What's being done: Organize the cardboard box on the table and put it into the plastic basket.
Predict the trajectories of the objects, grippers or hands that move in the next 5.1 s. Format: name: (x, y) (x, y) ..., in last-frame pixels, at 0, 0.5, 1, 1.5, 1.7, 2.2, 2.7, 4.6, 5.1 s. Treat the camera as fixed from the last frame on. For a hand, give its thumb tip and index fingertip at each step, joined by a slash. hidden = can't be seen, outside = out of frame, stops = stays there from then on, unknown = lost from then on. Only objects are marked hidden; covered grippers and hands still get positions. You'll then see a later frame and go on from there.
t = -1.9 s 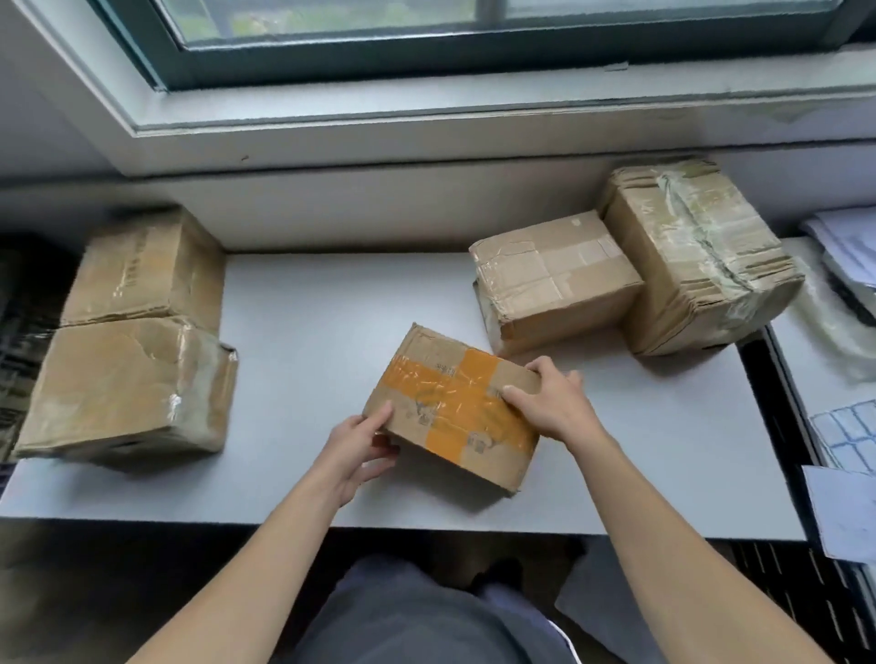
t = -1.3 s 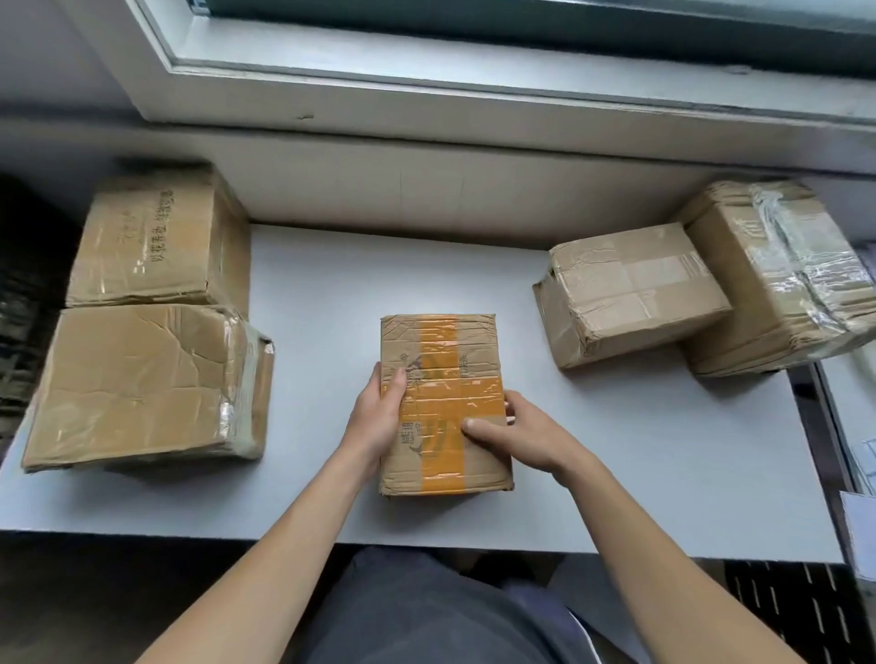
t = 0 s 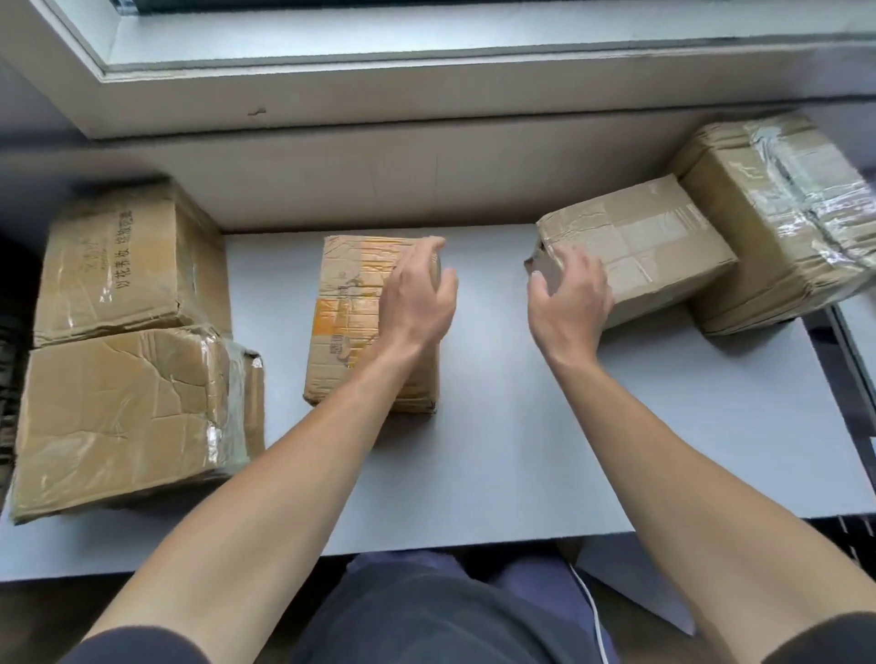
cardboard box with orange tape: (370, 323) (378, 322) (378, 322) (394, 347) (438, 407) (429, 376) (439, 367) (421, 368) (409, 389)
small pale cardboard box: (632, 253) (570, 278) (621, 268) (613, 272) stops
left hand: (444, 270)/(439, 244) (507, 307)/(489, 306) (517, 309)/(506, 284) (362, 356)/(350, 342) (362, 385)/(382, 408) (345, 378)/(360, 374) (361, 362)/(390, 370) (330, 347)/(367, 361) (300, 380)/(329, 399)
right hand: (539, 276)/(553, 255) (577, 366)/(562, 346) (641, 344)/(623, 325) (438, 361)/(439, 347) (488, 381)/(483, 386) (507, 338)/(487, 364) (496, 339)/(490, 336) (370, 425)/(474, 270) (505, 363)/(468, 373)

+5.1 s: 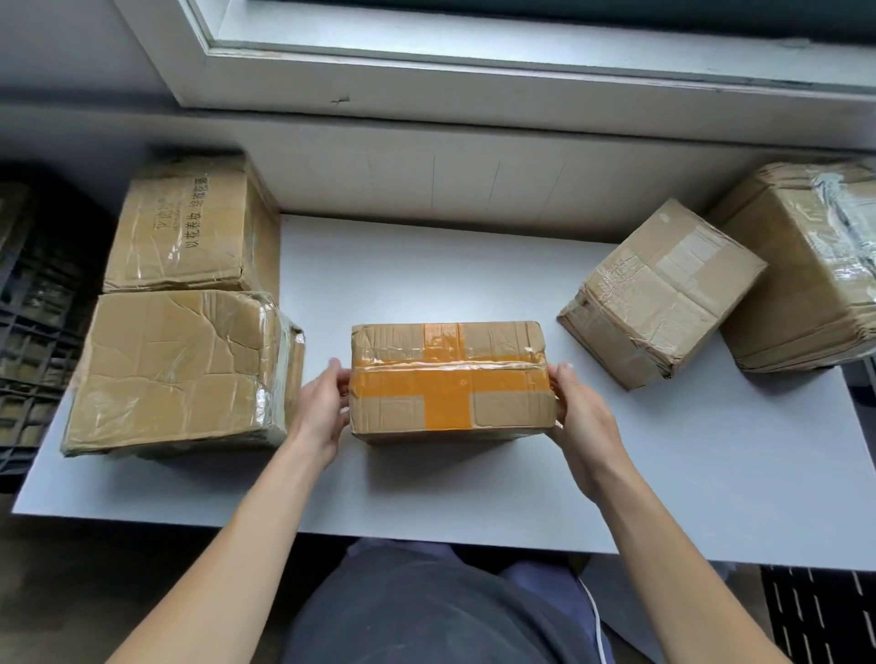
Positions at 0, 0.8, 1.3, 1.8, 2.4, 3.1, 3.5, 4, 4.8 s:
cardboard box with orange tape: (452, 381) (476, 368) (448, 376) (470, 390) (462, 385) (469, 425) (461, 432) (465, 428) (464, 421)
left hand: (344, 359)/(370, 381) (396, 338)/(397, 347) (471, 364)/(390, 297) (411, 357)/(398, 359) (398, 371)/(364, 342) (441, 393)/(399, 428) (426, 394)/(419, 374) (415, 395)/(414, 372) (412, 389)/(417, 370)
right hand: (551, 366)/(513, 371) (536, 383)/(506, 375) (542, 382)/(513, 391) (571, 371)/(532, 387) (536, 387)/(524, 395) (516, 357)/(519, 353) (497, 376)/(488, 367) (511, 373)/(493, 366) (511, 372)/(492, 366)

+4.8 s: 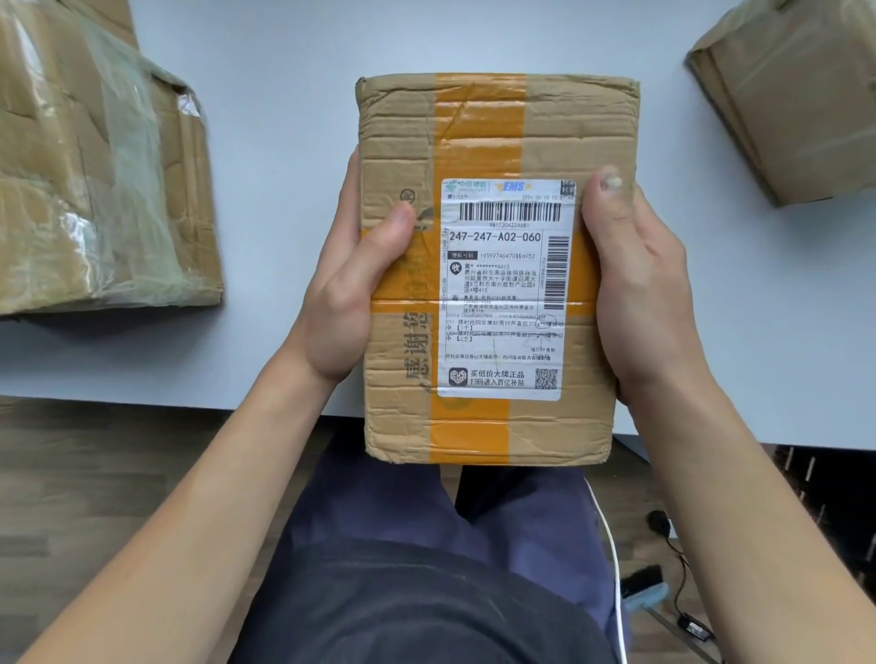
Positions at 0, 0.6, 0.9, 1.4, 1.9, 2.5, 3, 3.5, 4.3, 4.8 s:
cardboard box with orange tape: (494, 270) (494, 267) (485, 274) (493, 291) (497, 426) hidden hidden hidden outside outside
left hand: (398, 211)/(409, 171) (404, 214)/(412, 172) (416, 213)/(424, 173) (396, 246)/(451, 248) unknown
right hand: (604, 175)/(559, 160) (598, 174)/(556, 159) (586, 177)/(586, 168) (579, 307)/(536, 282) unknown

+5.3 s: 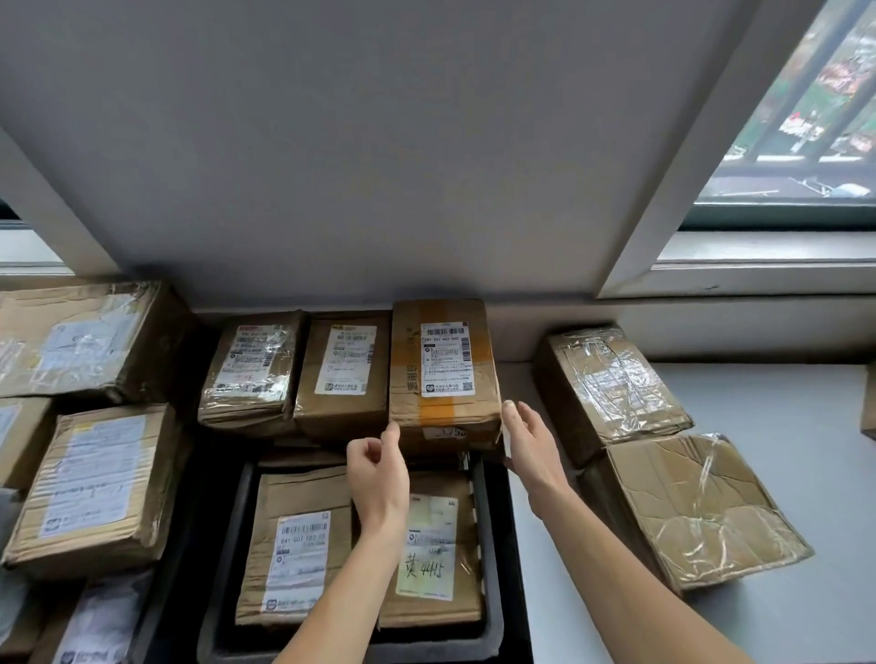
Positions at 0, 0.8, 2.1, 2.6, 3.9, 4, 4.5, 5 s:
creased cardboard box with clear tape: (695, 509) (705, 518) (833, 524) (838, 528) (848, 494) (850, 492) (861, 504) (858, 502)
left hand: (390, 423)/(392, 446) (699, 540)/(675, 524) (827, 523)/(829, 513) (833, 518)/(842, 526) (843, 509)/(831, 520) (850, 508)/(836, 516) outside/(869, 498) (861, 531)/(819, 542)
right hand: (507, 399)/(520, 398) (759, 507)/(755, 480) outside outside outside outside outside outside

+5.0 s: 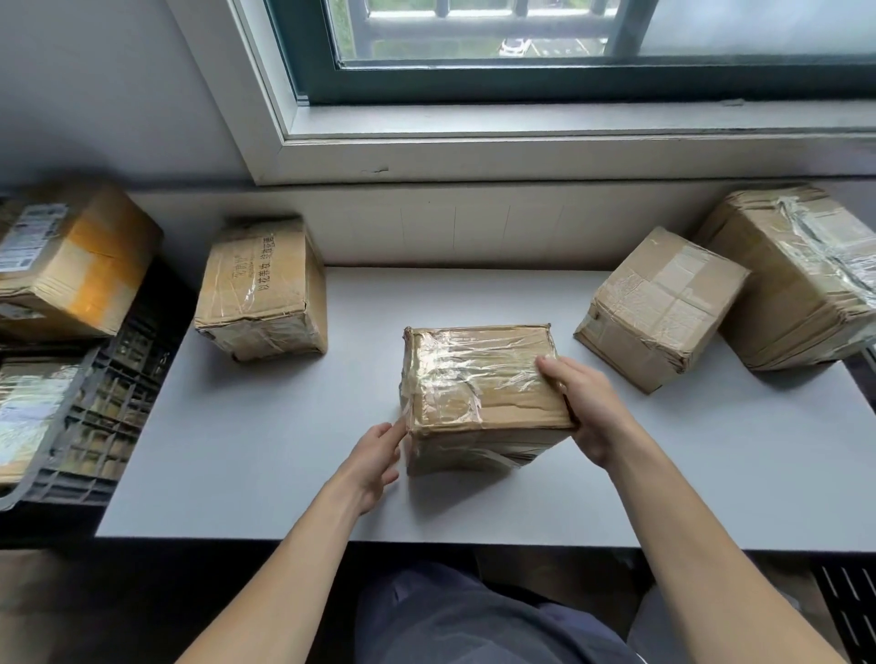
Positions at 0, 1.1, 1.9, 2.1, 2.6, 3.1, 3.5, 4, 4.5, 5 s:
creased cardboard box with clear tape: (485, 394) (468, 396) (461, 403) (462, 402) (460, 389) (462, 389) (466, 398) (451, 393) (448, 415) (431, 423)
left hand: (416, 412)/(415, 429) (395, 388)/(409, 409) (385, 396)/(396, 408) (391, 397)/(408, 412) (386, 390)/(408, 409) (384, 394)/(396, 386) (382, 385)/(400, 380) (363, 388)/(397, 401) (375, 407)/(379, 407) (366, 386)/(343, 364)
right hand: (538, 360)/(522, 363) (524, 379)/(502, 391) (522, 410)/(510, 413) (517, 416)/(504, 419) (515, 405)/(515, 422) (526, 397)/(515, 403) (526, 388)/(508, 391) (521, 375)/(500, 398) (511, 390)/(485, 403) (486, 401)/(462, 374)

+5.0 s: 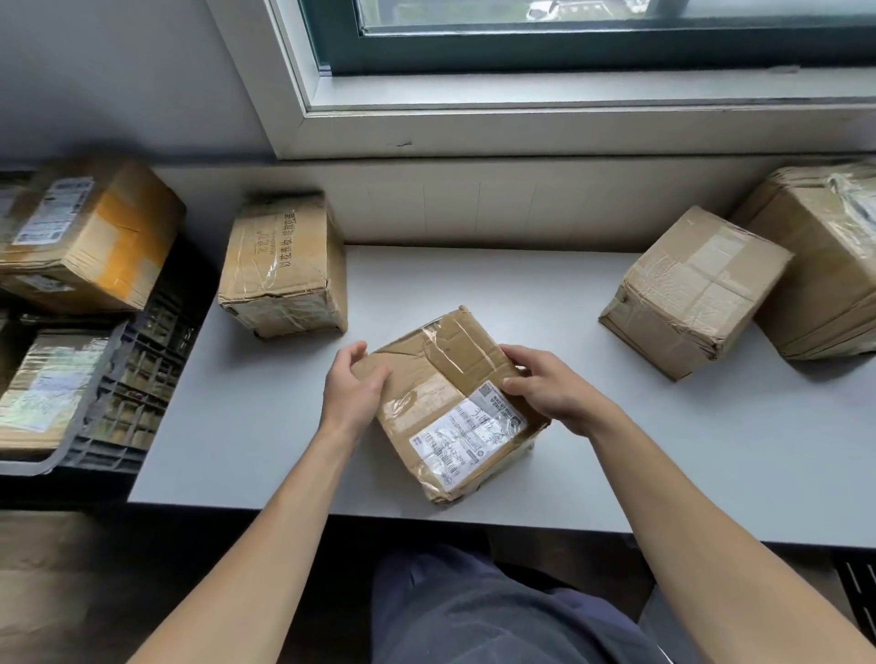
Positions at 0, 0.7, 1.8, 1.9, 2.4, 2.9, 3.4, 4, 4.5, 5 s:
creased cardboard box with clear tape: (452, 404) (455, 382) (468, 408) stops
left hand: (386, 365)/(364, 343) (462, 426)/(439, 404) (391, 386)/(383, 380) (386, 383)/(383, 372) (395, 389)/(430, 393) (392, 396)/(417, 385) stops
right hand: (508, 384)/(484, 356) (522, 342)/(509, 353) (518, 359)/(542, 355) (518, 373)/(541, 380) (526, 373)/(507, 375) (531, 374)/(515, 375) stops

